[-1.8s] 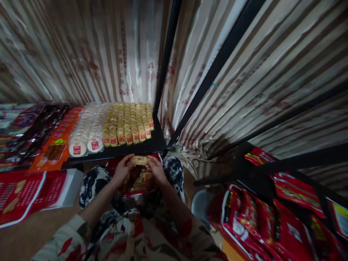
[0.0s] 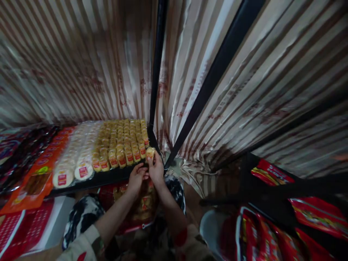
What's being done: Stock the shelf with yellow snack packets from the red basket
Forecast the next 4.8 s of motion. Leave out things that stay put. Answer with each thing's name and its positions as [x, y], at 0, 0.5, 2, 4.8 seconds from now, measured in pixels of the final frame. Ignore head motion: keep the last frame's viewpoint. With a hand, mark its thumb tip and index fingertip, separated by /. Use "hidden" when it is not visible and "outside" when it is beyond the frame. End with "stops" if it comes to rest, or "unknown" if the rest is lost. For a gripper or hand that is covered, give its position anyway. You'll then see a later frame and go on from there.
yellow snack packet with red label: [151, 154] [150, 146] [147, 145] [147, 144]
left hand: [144, 169]/[145, 164] [146, 160]/[147, 155] [146, 165]/[149, 162] [117, 198]/[119, 197]
right hand: [149, 158]/[152, 150] [151, 149]/[152, 141] [148, 149]/[150, 140] [131, 192]/[130, 189]

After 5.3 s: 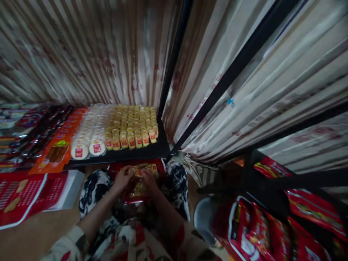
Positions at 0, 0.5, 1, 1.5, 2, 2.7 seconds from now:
yellow snack packet with red label: [131, 171] [143, 161] [145, 153] [147, 144] [159, 133] [158, 135]
left hand: [134, 169]/[133, 168] [141, 160]/[142, 154] [143, 149]/[145, 144] [147, 140]/[148, 135] [160, 128]/[161, 124] [159, 130]/[161, 127]

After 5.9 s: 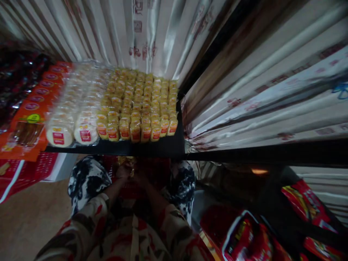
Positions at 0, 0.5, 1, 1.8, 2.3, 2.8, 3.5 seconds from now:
yellow snack packet with red label: hidden [133, 164] [138, 173] [161, 133] [189, 86] hidden hidden
left hand: [129, 168]/[130, 168] [126, 173]/[131, 164] [125, 177]/[133, 168] [155, 124]/[153, 111] [182, 79]/[186, 69] [184, 89]/[191, 87] [186, 90]/[189, 88]

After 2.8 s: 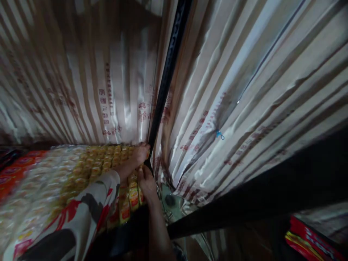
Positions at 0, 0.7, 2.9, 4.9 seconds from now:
yellow snack packet with red label: hidden hidden outside [148, 163]
left hand: [145, 153]/[150, 150] [146, 154]/[149, 151] outside [145, 156]/[147, 156]
right hand: [141, 170]/[141, 165] [142, 170]/[142, 166] outside [149, 164]/[147, 159]

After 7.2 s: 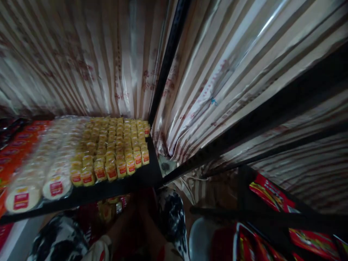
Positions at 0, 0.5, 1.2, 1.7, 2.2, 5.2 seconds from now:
yellow snack packet with red label: hidden hidden [121, 212] [130, 169] [150, 127] [147, 134]

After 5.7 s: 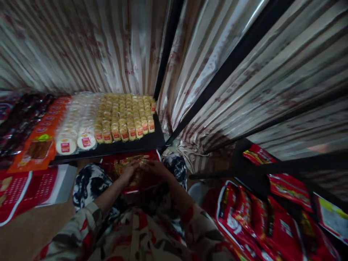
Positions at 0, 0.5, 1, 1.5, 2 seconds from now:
yellow snack packet with red label: [144, 165] [141, 153] [142, 157] [148, 136] [157, 106]
left hand: [141, 165]/[140, 162] [139, 152]/[138, 148] [138, 158]/[137, 154] [147, 133]/[144, 128] [155, 104]/[159, 99]

